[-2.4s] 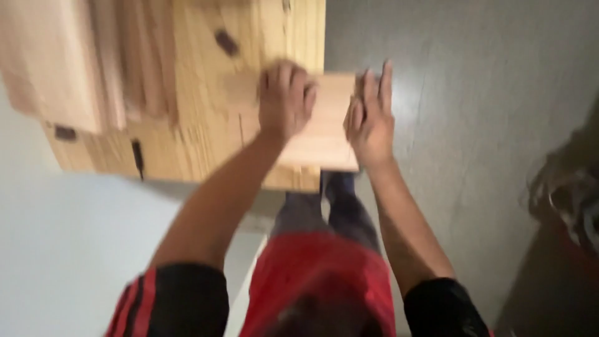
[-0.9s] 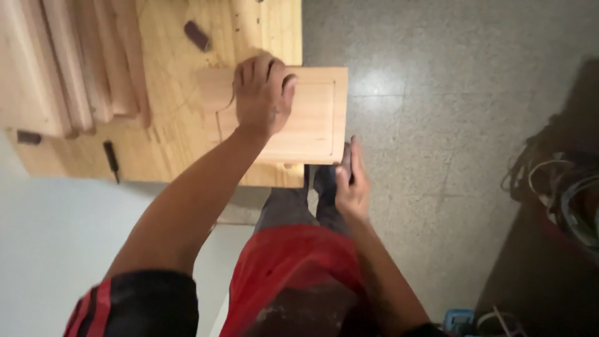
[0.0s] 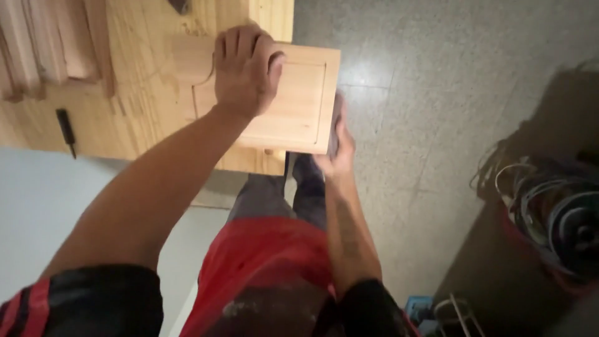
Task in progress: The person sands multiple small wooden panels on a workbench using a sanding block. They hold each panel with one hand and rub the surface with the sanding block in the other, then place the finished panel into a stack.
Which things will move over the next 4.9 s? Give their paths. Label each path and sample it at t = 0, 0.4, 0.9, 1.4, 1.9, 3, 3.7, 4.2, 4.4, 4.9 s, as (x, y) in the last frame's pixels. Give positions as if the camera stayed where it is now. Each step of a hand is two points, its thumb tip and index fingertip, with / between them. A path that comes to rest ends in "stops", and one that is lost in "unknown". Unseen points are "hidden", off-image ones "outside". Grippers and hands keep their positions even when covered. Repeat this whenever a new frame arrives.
dark sanding block: (334, 126) (340, 105) (345, 66) (321, 47) (332, 51) (335, 97) (348, 37) (355, 48) (326, 170) (304, 192)
left hand: (271, 49)/(269, 54) (287, 61)/(272, 50) (286, 61)/(272, 45) (282, 54)/(271, 47) (289, 57)/(274, 39) (285, 56)/(271, 47) (285, 54)/(271, 49) (282, 59)/(268, 57) (283, 60)/(273, 58) (285, 65)/(273, 59)
right hand: (340, 119)/(338, 94) (341, 96)/(349, 71) (353, 65)/(368, 38) (310, 38)/(309, 46) (334, 53)/(348, 68) (325, 106)/(350, 83) (330, 47)/(363, 12) (343, 59)/(372, 28) (315, 181)/(335, 161) (301, 202)/(311, 178)

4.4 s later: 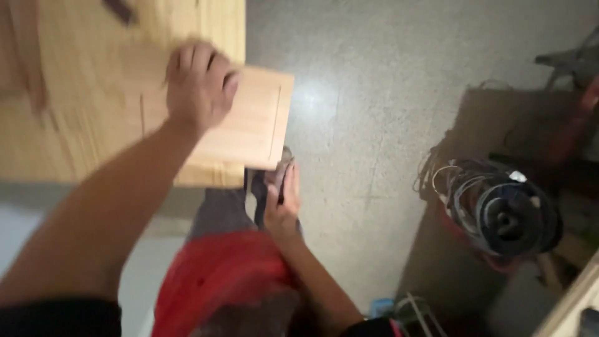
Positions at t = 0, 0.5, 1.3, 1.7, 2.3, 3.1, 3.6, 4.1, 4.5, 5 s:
wooden panel with routed groove: (208, 109) (207, 113) (210, 130) (205, 130) (202, 143) (204, 144) (217, 154) (219, 130) (215, 136) (219, 128)
dark sanding block: (282, 178) (262, 201) (294, 183) (288, 70) (318, 175) (290, 162) (282, 187) (272, 185) (270, 186) (271, 168)
left hand: (234, 75)/(223, 73) (236, 79)/(224, 74) (233, 91)/(217, 87) (228, 89)/(213, 83) (238, 118)/(221, 101) (265, 158)/(257, 137) (269, 163)/(258, 161) (237, 98)/(223, 60) stops
right hand: (272, 189)/(289, 169) (260, 212)/(268, 187) (295, 190)/(302, 164) (273, 80)/(296, 48) (316, 174)/(330, 156) (289, 172)/(291, 153) (267, 196)/(286, 170) (259, 193)/(285, 163) (262, 184)/(277, 159) (256, 173)/(264, 150)

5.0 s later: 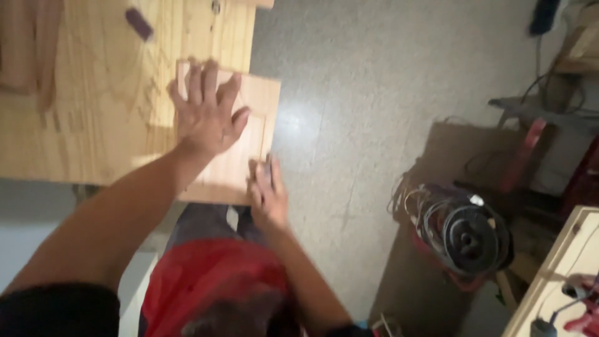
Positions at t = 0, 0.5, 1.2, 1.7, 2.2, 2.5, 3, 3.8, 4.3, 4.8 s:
wooden panel with routed groove: (223, 135) (218, 127) (223, 131) (228, 135) (227, 141) (229, 139) (220, 143) (216, 164) (221, 171) (223, 175)
dark sanding block: (267, 174) (259, 198) (303, 62) (288, 104) (265, 90) (281, 83) (253, 191) (296, 202) (262, 231) (282, 178)
left hand: (245, 109)/(231, 72) (243, 105)/(230, 69) (245, 116)/(242, 84) (247, 117)/(242, 84) (248, 116)/(241, 82) (249, 117)/(245, 86) (242, 116)/(234, 89) (214, 129)/(181, 109) (239, 141)/(218, 112) (250, 167)/(258, 135)
right hand: (252, 178)/(261, 157) (252, 204)/(256, 186) (297, 87)/(309, 66) (287, 111)/(293, 93) (282, 103)/(272, 94) (284, 92)/(285, 71) (249, 206)/(261, 182) (294, 204)/(299, 195) (270, 224)/(265, 204) (291, 169)/(283, 155)

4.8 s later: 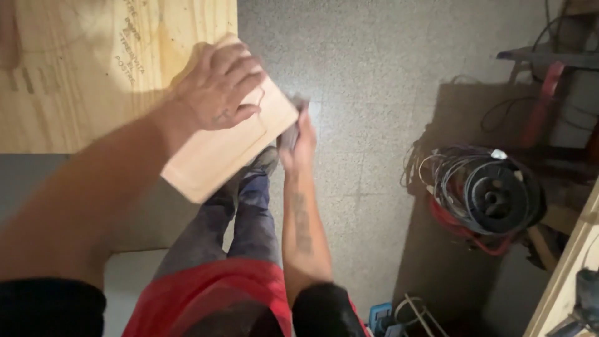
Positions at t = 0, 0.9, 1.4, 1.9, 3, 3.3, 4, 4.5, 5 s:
wooden panel with routed groove: (227, 122) (188, 92) (188, 99) (191, 87) (225, 76) (226, 80) (226, 78) (228, 74) (228, 65)
dark sanding block: (293, 124) (280, 111) (270, 40) (291, 89) (296, 132) (281, 122) (287, 78) (288, 74) outside
left hand: (256, 109)/(261, 72) (242, 71)/(220, 44) (243, 71)/(224, 39) (260, 95)/(251, 62) (262, 68)/(255, 49) (249, 57)/(239, 8) (247, 56)/(237, 11) (247, 56)/(235, 12) (246, 52)/(233, 5)
right hand: (302, 111)/(292, 98) (274, 106)/(284, 87) (263, 47)/(276, 18) (294, 92)/(301, 80) (284, 135)/(291, 123) (269, 123)/(291, 104) (281, 66)/(294, 49) (297, 54)/(284, 39) outside

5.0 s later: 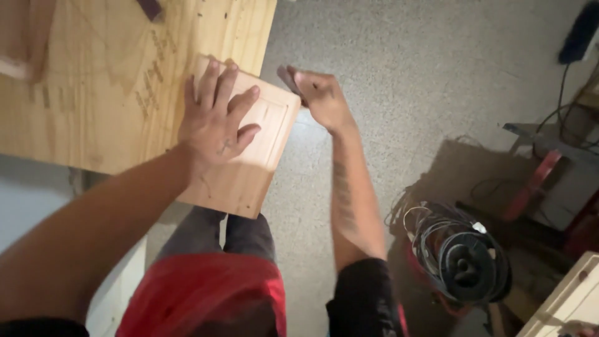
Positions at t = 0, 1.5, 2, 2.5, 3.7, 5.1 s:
wooden panel with routed groove: (234, 139) (208, 140) (209, 126) (214, 140) (215, 144) outside
dark sanding block: (292, 81) (286, 177) (279, 151) (301, 111) (313, 107) (211, 147)
left hand: (254, 128)/(252, 89) (270, 123)/(264, 97) (266, 128)/(261, 100) (268, 128)/(266, 104) (271, 127)/(267, 111) outside
right hand: (297, 73)/(299, 94) (282, 172)/(304, 148) (275, 171)/(291, 151) (307, 105)/(293, 104) (302, 132)/(319, 113) outside

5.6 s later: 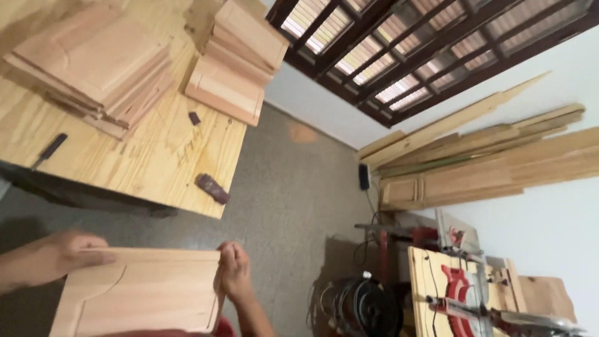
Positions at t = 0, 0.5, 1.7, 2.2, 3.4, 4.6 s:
wooden panel with routed groove: (142, 294) (134, 251) (265, 107) (257, 69) (246, 62) (205, 47)
wooden panel with routed groove: (89, 52) (89, 52) (89, 52) (89, 52) (89, 52) (75, 92)
left hand: (118, 254)/(90, 260) (84, 252)/(84, 264) (237, 151)/(231, 153) (172, 207)/(165, 203) (139, 318)/(128, 322) (73, 135)/(44, 97)
right hand: (225, 248)/(216, 254) (213, 259)/(205, 264) (265, 158)/(261, 156) (258, 92)/(260, 93) (221, 99)/(215, 78) (198, 183)/(211, 170)

